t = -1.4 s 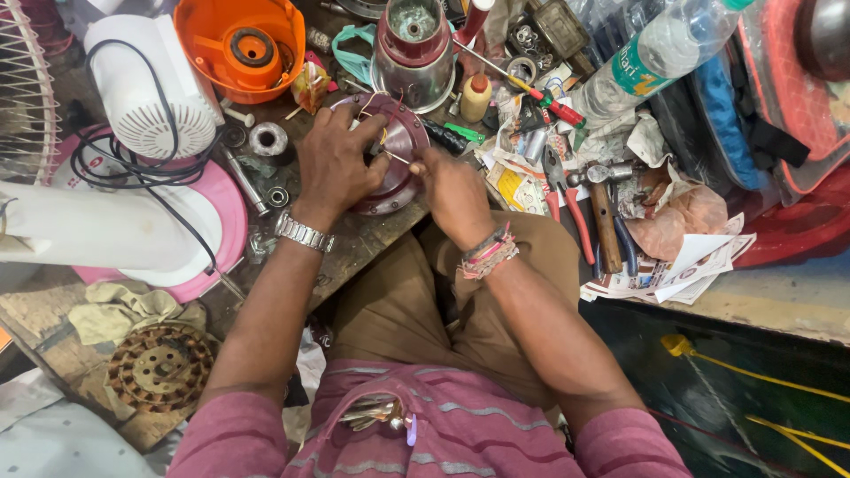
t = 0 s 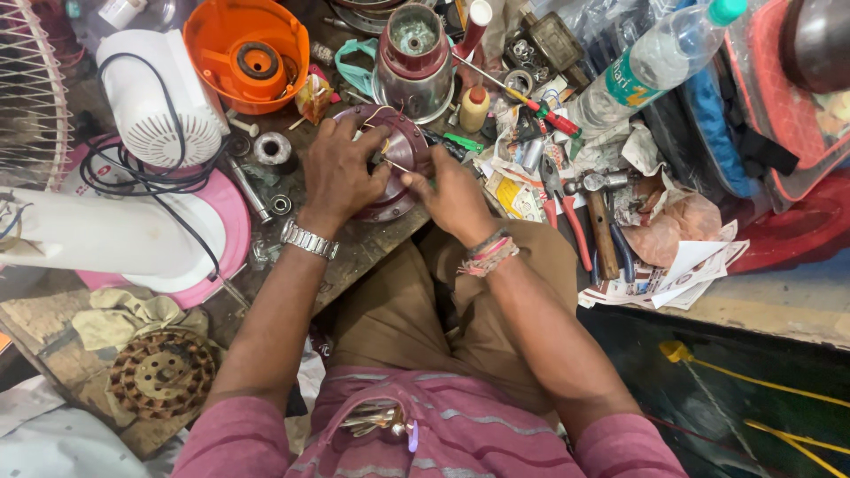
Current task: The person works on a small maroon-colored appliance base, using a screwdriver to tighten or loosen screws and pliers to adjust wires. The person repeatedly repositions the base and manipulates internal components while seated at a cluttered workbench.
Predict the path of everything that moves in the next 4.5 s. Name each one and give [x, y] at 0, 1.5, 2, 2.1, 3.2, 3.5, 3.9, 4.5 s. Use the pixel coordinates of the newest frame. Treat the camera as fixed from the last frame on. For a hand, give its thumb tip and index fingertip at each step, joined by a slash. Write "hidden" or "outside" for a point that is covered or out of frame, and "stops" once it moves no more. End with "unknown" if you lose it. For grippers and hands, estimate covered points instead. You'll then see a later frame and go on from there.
small green-handled screwdriver: [410, 173] [427, 160] [444, 136] [444, 140] [446, 140] [445, 142] [457, 132] [411, 143]
left hand: [384, 166]/[386, 130] [384, 172]/[367, 99] [411, 165]/[405, 129] [418, 155]/[411, 139] [413, 146]/[417, 139] [415, 147]/[411, 141] [415, 140]/[407, 134] [368, 122]/[364, 120]
right hand: [405, 174]/[425, 166] [418, 170]/[420, 169] [430, 144]/[445, 141] [430, 143]/[447, 142] [430, 147]/[434, 130] [430, 145]/[435, 136] [430, 138]/[431, 128] [394, 149]/[389, 134]

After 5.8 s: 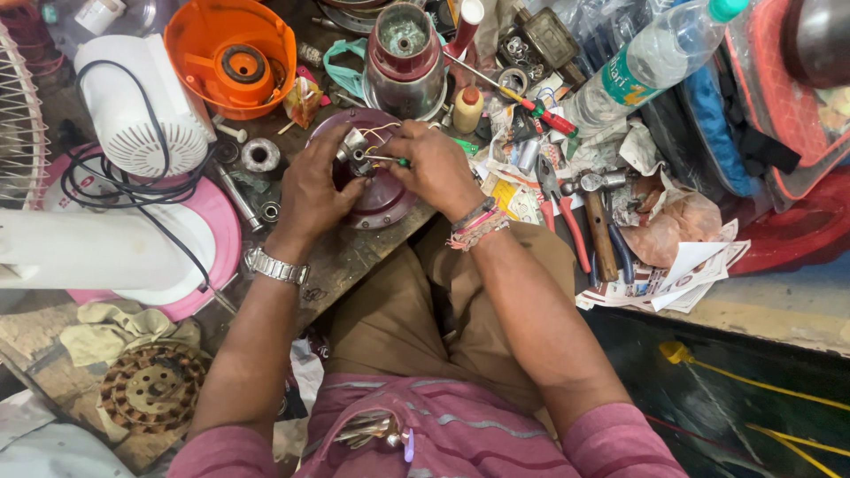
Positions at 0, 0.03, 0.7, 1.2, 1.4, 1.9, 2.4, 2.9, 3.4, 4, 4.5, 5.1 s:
small green-handled screwdriver: [396, 161] [396, 161] [414, 144] [410, 184] [409, 185] [396, 171] [397, 173] [403, 181] [397, 176] [403, 178] [392, 159] [448, 121]
left hand: [365, 185]/[345, 123] [365, 184]/[345, 123] [378, 181]/[355, 123] [377, 171]/[348, 127] [375, 170]/[346, 126] [377, 169]/[346, 125] [377, 168]/[346, 126] [374, 170]/[345, 129] [376, 170]/[343, 130] [377, 174]/[349, 130] [374, 180]/[348, 125] [389, 174]/[352, 121]
right hand: [390, 170]/[381, 153] [390, 170]/[380, 153] [403, 157]/[406, 129] [410, 193]/[410, 176] [403, 195]/[401, 172] [409, 188]/[401, 172] [405, 173]/[414, 174] [396, 183]/[411, 173] [399, 178]/[410, 173] [410, 182]/[407, 181] [385, 165]/[390, 155] [427, 125]/[430, 112]

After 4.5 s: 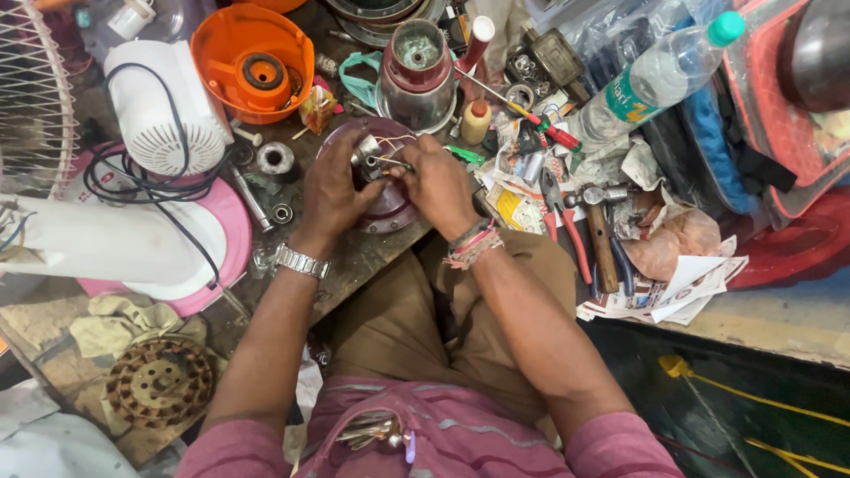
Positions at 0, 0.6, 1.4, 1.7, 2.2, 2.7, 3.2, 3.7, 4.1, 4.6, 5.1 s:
small green-handled screwdriver: [402, 165] [457, 131] [418, 165] [409, 165] [418, 149] [414, 151] [414, 153] [411, 153] [426, 164] [412, 197] [410, 196]
left hand: [383, 184]/[361, 131] [399, 179]/[365, 127] [402, 198]/[393, 185] [393, 197]/[389, 191] [372, 194]/[350, 152] [376, 186]/[358, 125] [376, 188]/[356, 122] [375, 187]/[355, 121] [380, 191]/[366, 136] [384, 180]/[363, 140] [387, 181]/[364, 139]
right hand: [395, 170]/[400, 160] [437, 134]/[439, 121] [400, 180]/[403, 177] [393, 182]/[393, 175] [399, 167]/[399, 160] [396, 168]/[392, 155] [396, 169]/[392, 157] [395, 169]/[393, 162] [412, 172]/[415, 157] [409, 206]/[407, 194] [413, 201]/[406, 198]

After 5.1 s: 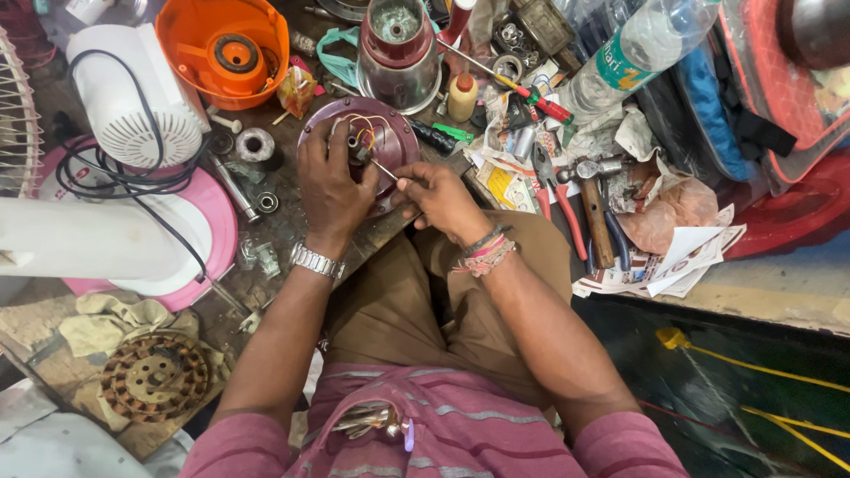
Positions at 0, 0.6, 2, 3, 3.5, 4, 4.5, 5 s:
small green-handled screwdriver: [397, 179] [395, 174] [423, 140] [402, 136] [397, 135] [398, 135] [409, 173] [404, 176]
left hand: [372, 164]/[344, 121] [370, 161]/[345, 120] [369, 166]/[339, 113] [358, 173]/[347, 99] [359, 172]/[360, 108] [360, 172]/[384, 125] [368, 168]/[370, 121] [372, 166]/[371, 118]
right hand: [400, 184]/[394, 181] [398, 179]/[396, 173] [407, 155]/[417, 135] [382, 155]/[382, 147] [377, 155]/[377, 151] [376, 151]/[380, 149] [405, 180]/[408, 166] [399, 183]/[403, 170]

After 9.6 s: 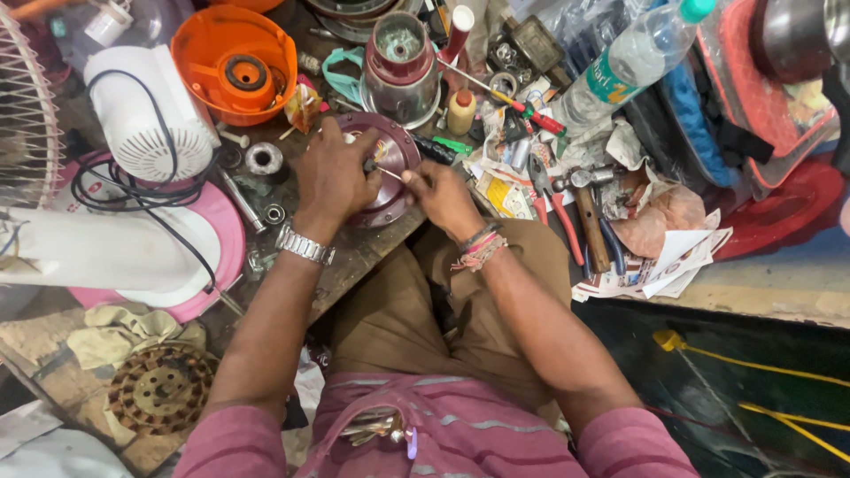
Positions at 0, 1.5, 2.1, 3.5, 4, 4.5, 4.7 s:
maroon round fan motor housing: [365, 170] [362, 167] [363, 170] [363, 169] [360, 172] [351, 165] [348, 163]
small green-handled screwdriver: [402, 179] [396, 178] [446, 155] [506, 112] stops
small yellowish oil bottle with red nozzle: [461, 113] [461, 113] [461, 113] [455, 110] [461, 117] [412, 163] [400, 157]
left hand: [376, 175]/[376, 132] [372, 174]/[370, 112] [371, 179]/[366, 106] [344, 216]/[344, 218] [360, 222]/[347, 214] [352, 192]/[334, 184] [356, 187]/[337, 176]
right hand: [403, 178]/[411, 188] [401, 180]/[393, 182] [442, 159]/[446, 155] [449, 132]/[462, 86] [454, 140]/[472, 113] [411, 180]/[424, 146] [399, 172]/[411, 143]

